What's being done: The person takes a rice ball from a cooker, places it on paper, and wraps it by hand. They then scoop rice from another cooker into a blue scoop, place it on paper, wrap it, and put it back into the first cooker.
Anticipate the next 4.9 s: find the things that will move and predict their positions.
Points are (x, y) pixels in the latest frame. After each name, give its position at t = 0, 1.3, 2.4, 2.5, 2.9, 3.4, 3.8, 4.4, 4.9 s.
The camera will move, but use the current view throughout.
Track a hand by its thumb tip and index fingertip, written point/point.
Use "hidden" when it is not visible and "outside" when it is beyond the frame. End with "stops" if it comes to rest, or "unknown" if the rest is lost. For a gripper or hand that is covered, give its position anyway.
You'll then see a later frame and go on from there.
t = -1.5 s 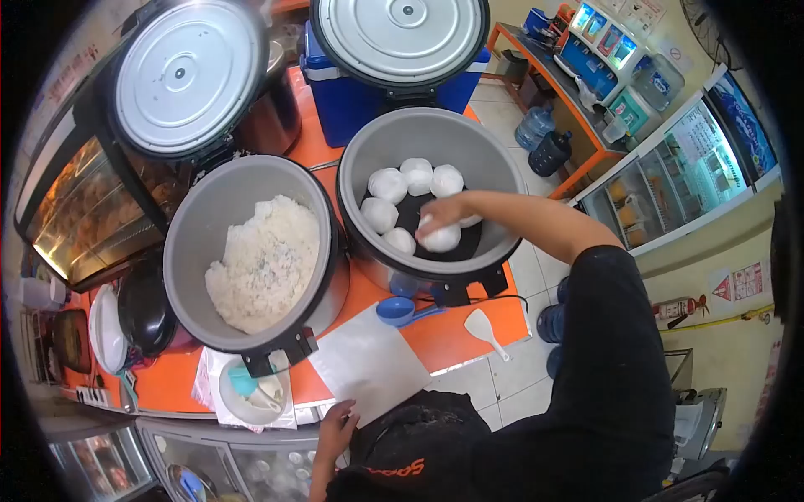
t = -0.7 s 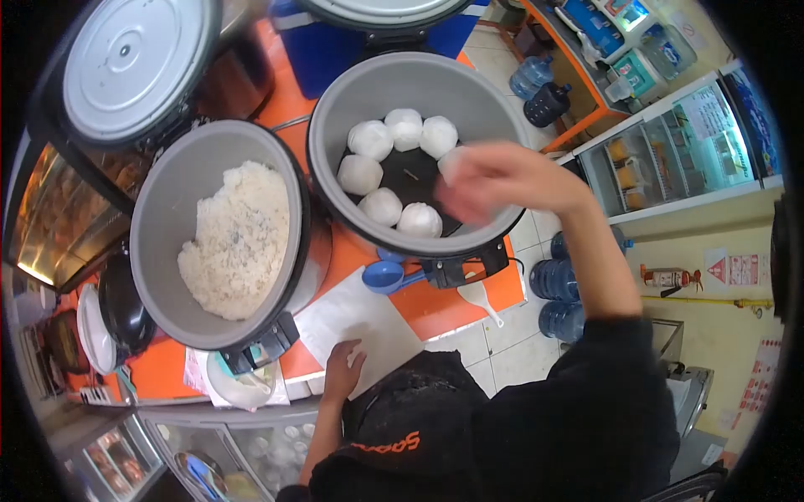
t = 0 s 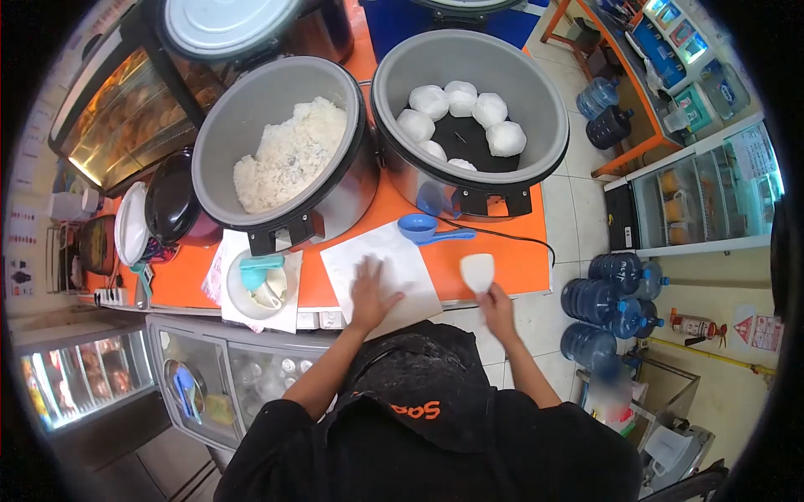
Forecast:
blue plastic scoop: (421, 228) (410, 274) (444, 307) (452, 298) (261, 181) (281, 111) (306, 131) (321, 169) (283, 162)
white rice paddle: (479, 275) (391, 263) (503, 322) (486, 313) (422, 266) (365, 172) (381, 173) (385, 180) (383, 182)
left hand: (404, 296)/(382, 262) (394, 301)/(393, 289) (416, 284)/(424, 270) (408, 309)/(415, 292) (225, 220)/(229, 206) (261, 125)/(262, 125) (277, 140)/(281, 137) (290, 178)/(290, 176) (257, 160)/(251, 172)
right hand: (480, 294)/(479, 289) (406, 281)/(403, 273) (485, 336)/(486, 337) (470, 332)/(474, 327) (416, 286)/(419, 273) (336, 217)/(360, 174) (339, 211)/(371, 168) stops

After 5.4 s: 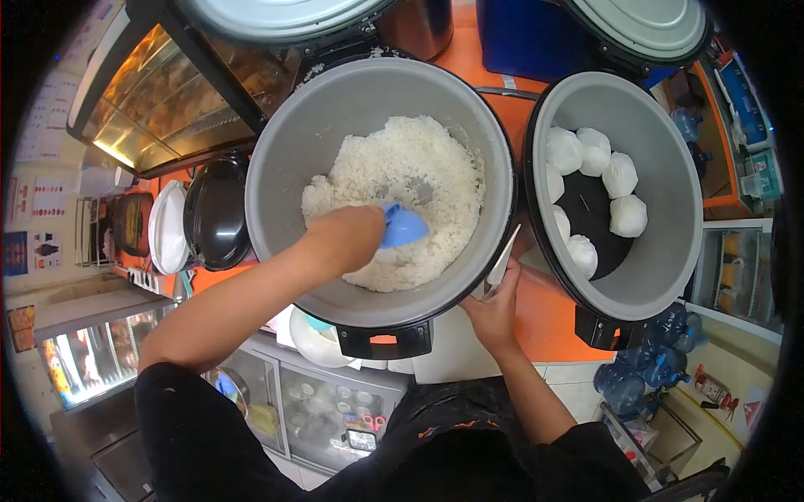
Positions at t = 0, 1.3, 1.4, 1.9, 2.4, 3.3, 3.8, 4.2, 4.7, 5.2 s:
blue plastic scoop: (401, 227) (329, 229) (341, 223) (342, 221) (318, 219) (306, 226) (318, 245) (315, 249) (338, 292) (463, 384)
white rice paddle: (501, 260) (487, 229) (439, 218) (341, 164) (321, 187) (343, 198) (375, 185) (311, 242) (356, 321) (558, 331)
molded rice portion: hidden (351, 203) (359, 203) (345, 218) (309, 216) (297, 223) (309, 247) (303, 260) (331, 296) (476, 403)
left hand: (362, 236)/(364, 230) (317, 280)/(337, 264) (335, 283)/(354, 263) (346, 288)/(356, 271) (329, 277)/(339, 260) (319, 282)/(325, 271) (329, 306)/(338, 287) (329, 304)/(335, 287) (350, 344)/(355, 322) (459, 415)/(456, 414)
right hand: (446, 294)/(492, 255) (511, 299)/(512, 245) (487, 271)/(479, 221) (412, 190)/(392, 154) (406, 233)/(374, 185) (415, 246)/(389, 199) (427, 221)/(405, 179) (380, 273)/(351, 232) (444, 326)/(405, 299) (564, 349)/(569, 337)

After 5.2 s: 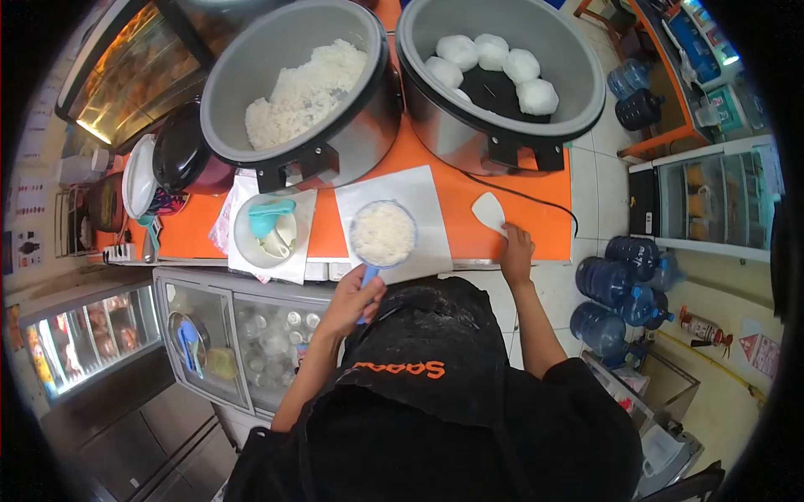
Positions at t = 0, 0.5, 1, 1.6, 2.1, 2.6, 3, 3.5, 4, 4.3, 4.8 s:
blue plastic scoop: (381, 242) (427, 233) (395, 229) (458, 197) (473, 200) stops
molded rice portion: (382, 233) (422, 225) (408, 226) (391, 228) stops
left hand: (379, 274)/(380, 280) (427, 272)/(436, 267) (369, 288)/(369, 282) (382, 276)/(379, 263) (380, 258)/(375, 252) (376, 280)/(378, 275) (371, 245)/(368, 243) (373, 236)/(367, 235) (386, 211)/(383, 192) (382, 207)/(381, 195) (376, 216)/(374, 210)
right hand: (506, 240)/(508, 226) (437, 245)/(426, 232) (408, 239)/(404, 224) (468, 215)/(476, 197) (430, 256)/(427, 235) (444, 269)/(442, 269) (437, 236)/(439, 230) (424, 243)/(412, 226) (410, 262)/(400, 246) (407, 259)/(401, 239) (419, 205)/(415, 205)

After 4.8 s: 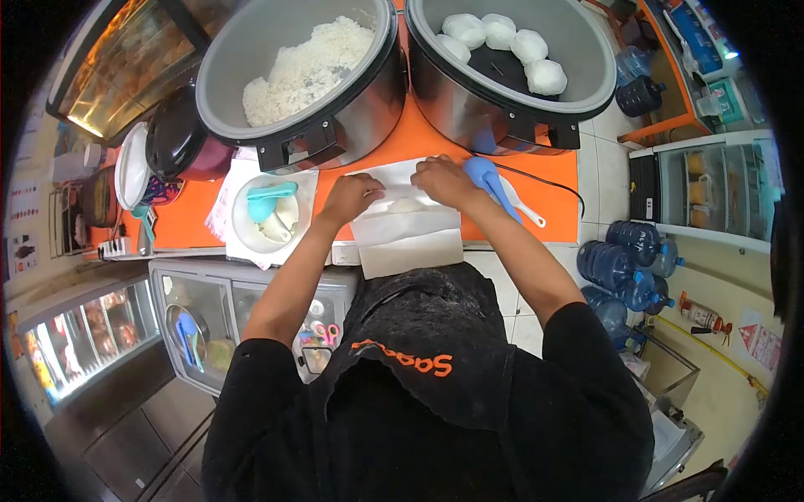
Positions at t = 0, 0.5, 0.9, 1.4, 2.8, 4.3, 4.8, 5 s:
white wrapping paper sheet: (403, 206) (410, 206) (413, 211) (411, 218) (409, 217) (408, 228) (421, 233) (430, 232)
left hand: (382, 197)/(380, 190) (398, 202)/(398, 199) (400, 216)/(404, 211) (401, 222)/(403, 213) (387, 226)/(385, 213) (399, 242)/(393, 218) (388, 232)/(403, 207) (417, 262)/(413, 206)
right hand: (426, 185)/(423, 185) (431, 202)/(423, 193) (424, 235)/(418, 223) (433, 217)/(425, 211) (435, 222)/(431, 210) (413, 224)/(414, 213) (434, 205)/(405, 210) (445, 203)/(416, 204)

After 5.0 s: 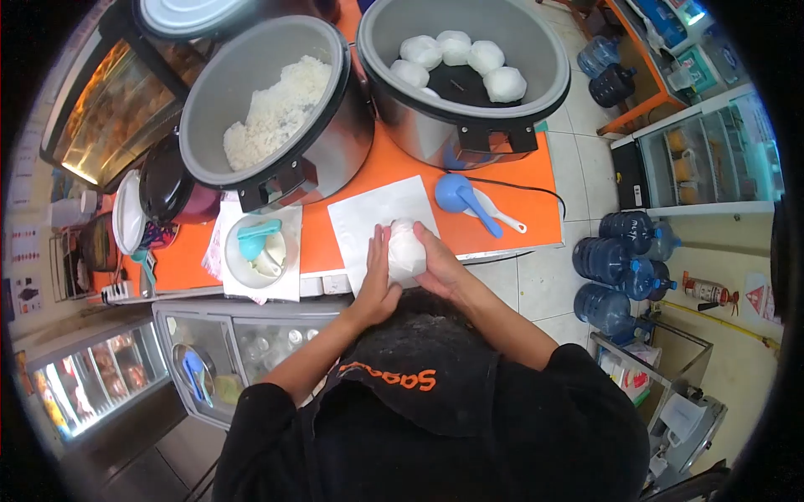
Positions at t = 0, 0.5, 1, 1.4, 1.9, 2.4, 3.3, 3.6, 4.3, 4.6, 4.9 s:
blue plastic scoop: (457, 196) (457, 196) (457, 196) (457, 196) (457, 196) (405, 212) (262, 98) (266, 116) (297, 162) (288, 166) (269, 159)
white rice paddle: (491, 208) (491, 208) (491, 208) (491, 208) (491, 208) (491, 208) (418, 195) (374, 129) (378, 114) (376, 111) (372, 107)
white wrapping paper sheet: (404, 252) (491, 60) (498, 122) (495, 114) stops
molded rice portion: hidden hidden hidden hidden hidden hidden hidden hidden hidden (279, 154) (263, 141)
left hand: (397, 282)/(385, 230) (373, 282)/(357, 247) (396, 269)/(367, 223) (398, 271)/(366, 224) (398, 255)/(367, 214) (417, 255)/(419, 251) (237, 100)/(237, 101) (238, 112)/(238, 112) (254, 147)/(262, 146) (236, 148)/(253, 141) (222, 130)/(243, 127)
right hand: (415, 223)/(389, 228) (475, 64)/(477, 46) (497, 137)/(485, 120) (488, 112)/(476, 104) (484, 211)/(490, 193) (453, 246)/(449, 239) (404, 230)/(422, 204) (331, 187)/(366, 138) (326, 166)/(363, 123) (326, 165)/(363, 123) (326, 159)/(360, 118)

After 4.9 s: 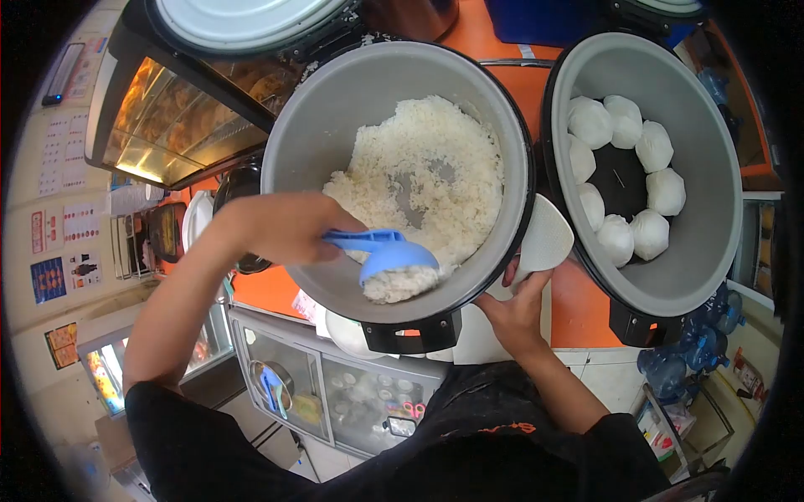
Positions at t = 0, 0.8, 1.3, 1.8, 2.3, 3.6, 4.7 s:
blue plastic scoop: (394, 260) (327, 220) (310, 220) (312, 212) (376, 217) (530, 346) (563, 318)
white rice paddle: (543, 238) (320, 226) (302, 231) (358, 169) (288, 316) (599, 419) (599, 419)
molded rice portion: (401, 284) (316, 176) (307, 196) (313, 191) (384, 180) (518, 328) (501, 344)
left hand: (337, 258)/(366, 245) (331, 280)/(331, 281) (317, 284)/(319, 281) (321, 286)/(327, 273) (369, 298)/(373, 309) (502, 388)/(505, 370) (490, 390)/(495, 376)
right hand: (473, 292)/(523, 246) (414, 275)/(376, 220) (397, 282)/(358, 227) (432, 205)/(396, 151) (395, 338)/(351, 293) (533, 360)/(533, 337) (572, 332)/(581, 320)

